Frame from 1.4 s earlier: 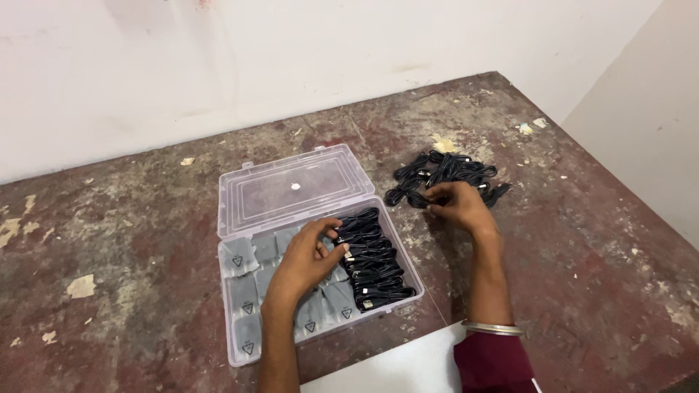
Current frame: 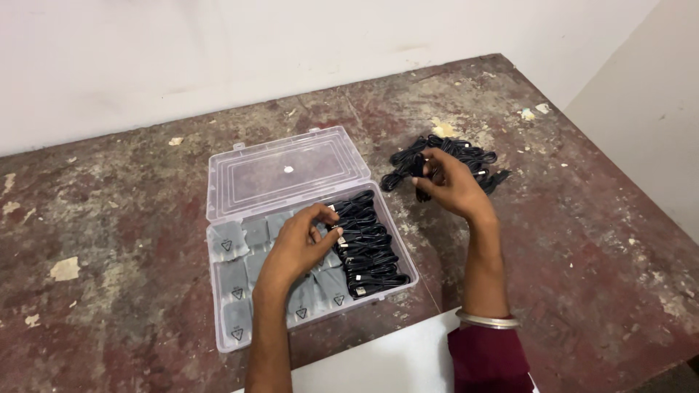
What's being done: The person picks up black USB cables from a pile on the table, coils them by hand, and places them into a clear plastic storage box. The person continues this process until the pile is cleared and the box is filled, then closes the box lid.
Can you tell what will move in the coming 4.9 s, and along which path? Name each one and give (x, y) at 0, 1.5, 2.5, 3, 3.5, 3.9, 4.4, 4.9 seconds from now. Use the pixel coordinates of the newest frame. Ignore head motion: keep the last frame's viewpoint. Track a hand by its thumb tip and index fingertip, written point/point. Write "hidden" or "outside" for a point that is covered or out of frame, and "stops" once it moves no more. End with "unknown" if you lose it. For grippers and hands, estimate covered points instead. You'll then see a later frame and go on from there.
coiled black USB cable: (423, 182) (366, 200) (357, 207) (356, 205) (358, 211) (359, 215) stops
left hand: (339, 233)/(333, 218) (345, 223)/(342, 203) (327, 212)/(329, 201) (336, 220)/(332, 209) (335, 218)/(331, 215) (337, 223)/(331, 219) (336, 230)/(333, 217) (337, 231)/(332, 215)
right hand: (415, 182)/(422, 157) (373, 203)/(387, 198) (373, 215)/(368, 199) (372, 209)/(378, 200) (374, 212)/(381, 199) (376, 219)/(376, 203) (375, 222)/(375, 208) (374, 205)/(376, 194)

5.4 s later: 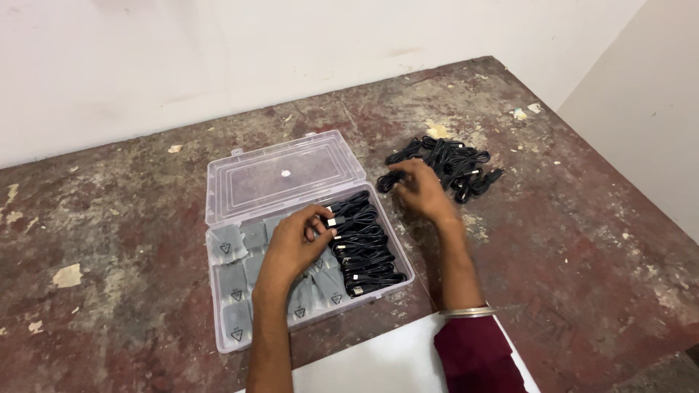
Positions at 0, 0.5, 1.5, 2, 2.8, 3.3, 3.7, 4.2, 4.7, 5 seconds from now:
coiled black USB cable: (394, 178) (395, 181) (380, 183) (370, 214) (354, 204) (353, 202) (357, 211) (355, 208) (351, 208) (347, 203)
left hand: (332, 234)/(329, 217) (333, 231)/(330, 216) (333, 229)/(328, 204) (362, 222)/(353, 188) (349, 205)/(341, 201) (338, 196)/(334, 191) (343, 204)/(337, 182) (351, 214)/(342, 179) (339, 205)/(335, 191) (330, 201)/(326, 189)
right hand: (394, 187)/(391, 166) (384, 189)/(387, 171) (395, 166)/(377, 159) (367, 205)/(354, 210) (360, 203)/(347, 195) (355, 197)/(342, 191) (355, 205)/(347, 195) (357, 207)/(354, 186) (358, 205)/(351, 178) (365, 216)/(354, 197)

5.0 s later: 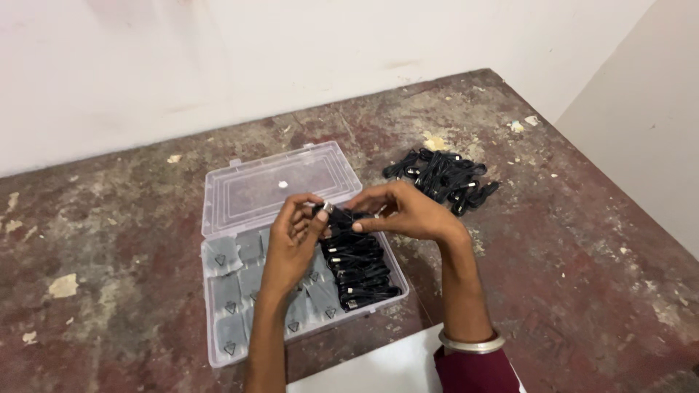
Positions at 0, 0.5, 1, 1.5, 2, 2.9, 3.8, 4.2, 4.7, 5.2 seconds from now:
coiled black USB cable: (342, 217) (346, 224) (345, 234) (346, 234) (348, 234) (350, 238) (352, 244) stops
left hand: (325, 215)/(321, 203) (337, 231)/(336, 219) (336, 241)/(331, 231) (336, 237)/(331, 226) (333, 235)/(332, 227) (339, 243)/(337, 230) (344, 258)/(338, 243) (344, 258)/(336, 244) (342, 256)/(338, 237) (340, 253)/(335, 233)
right hand: (360, 231)/(350, 211) (358, 232)/(354, 222) (357, 239)/(359, 231) (364, 236)/(364, 228) (369, 227)/(372, 226) (369, 236)/(375, 227) (371, 246)/(371, 236) (371, 247)/(372, 231) (407, 190)/(418, 188) (429, 197)/(452, 184)

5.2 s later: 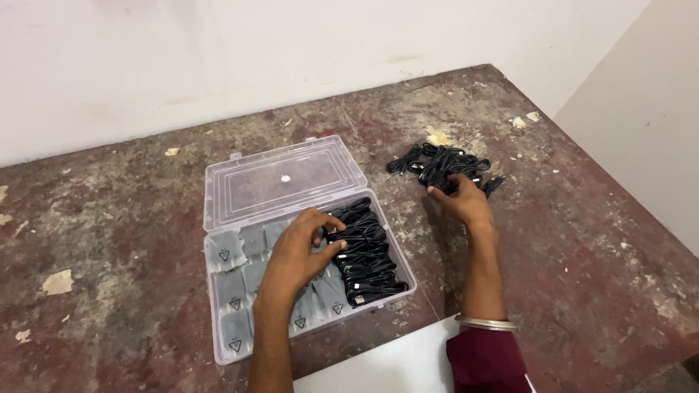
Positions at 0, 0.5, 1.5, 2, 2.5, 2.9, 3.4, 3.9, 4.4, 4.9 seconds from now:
coiled black USB cable: (447, 188) (447, 188) (370, 207) (374, 209) (374, 208) (373, 199) (371, 198) (376, 222) (372, 230) (362, 234)
left hand: (346, 248)/(341, 228) (346, 249)/(342, 228) (344, 248)/(332, 203) (279, 223)/(253, 194) (213, 243)/(202, 241) (214, 240)/(204, 238) (211, 234)/(206, 232) (250, 222)/(229, 204) (347, 228)/(350, 221) (348, 238)/(353, 220)
right hand: (431, 191)/(454, 179) (436, 192)/(452, 189) (374, 213)/(364, 195) (382, 216)/(376, 202) (379, 214)/(378, 206) (374, 199)/(375, 193) (371, 199)/(369, 190) (375, 228)/(366, 207) (367, 243)/(359, 218) (376, 241)/(367, 225)

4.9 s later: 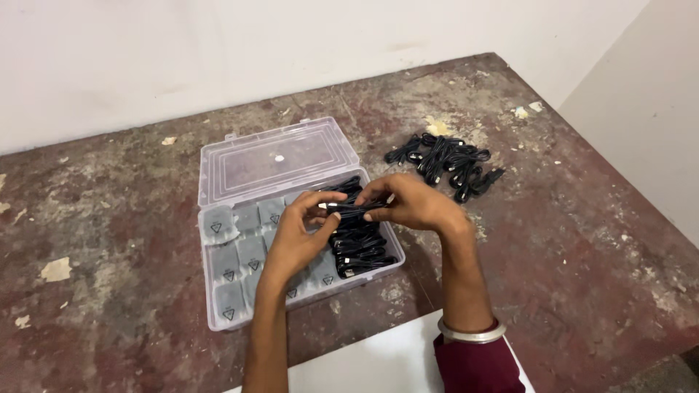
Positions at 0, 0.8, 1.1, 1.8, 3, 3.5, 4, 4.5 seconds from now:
coiled black USB cable: (352, 210) (360, 220) (357, 225) stops
left hand: (339, 217)/(345, 199) (342, 221)/(344, 203) (342, 225)/(345, 204) (345, 232)/(347, 209) (344, 239)/(344, 229) (332, 235)/(341, 232) (340, 240)/(336, 230) (324, 234)/(322, 222)
right hand: (368, 221)/(360, 205) (373, 233)/(360, 213) (372, 233)/(359, 219) (376, 230)/(362, 219) (378, 231)/(380, 204) (376, 231)/(379, 203) (371, 210)/(381, 204) (425, 178)/(433, 168)

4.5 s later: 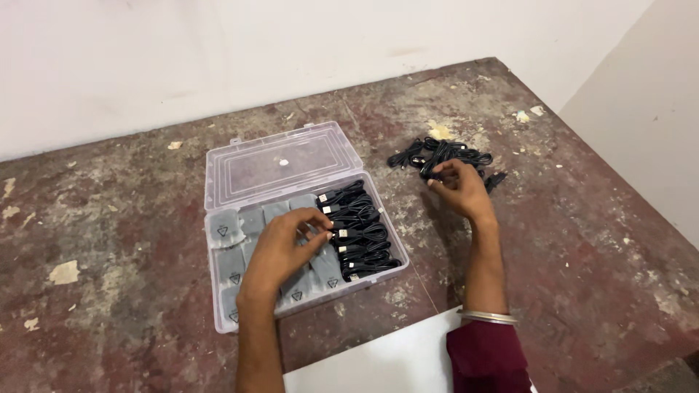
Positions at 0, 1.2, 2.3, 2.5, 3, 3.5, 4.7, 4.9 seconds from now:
coiled black USB cable: (405, 154) (402, 164) (362, 200) (350, 195) (342, 196) (355, 218) (366, 249) (367, 250)
left hand: (328, 238)/(326, 226) (329, 231)/(329, 221) (374, 216)/(363, 181) (360, 204)/(340, 171) (347, 199)/(320, 175) (341, 224)/(338, 210) (346, 266)/(345, 247) (348, 269)/(346, 250)
right hand: (429, 182)/(436, 171) (401, 183)/(406, 160) (367, 185)/(370, 193) (364, 185)/(359, 181) (358, 223)/(356, 202) (373, 232)/(375, 219) (384, 237)/(375, 234) (388, 239)/(380, 237)

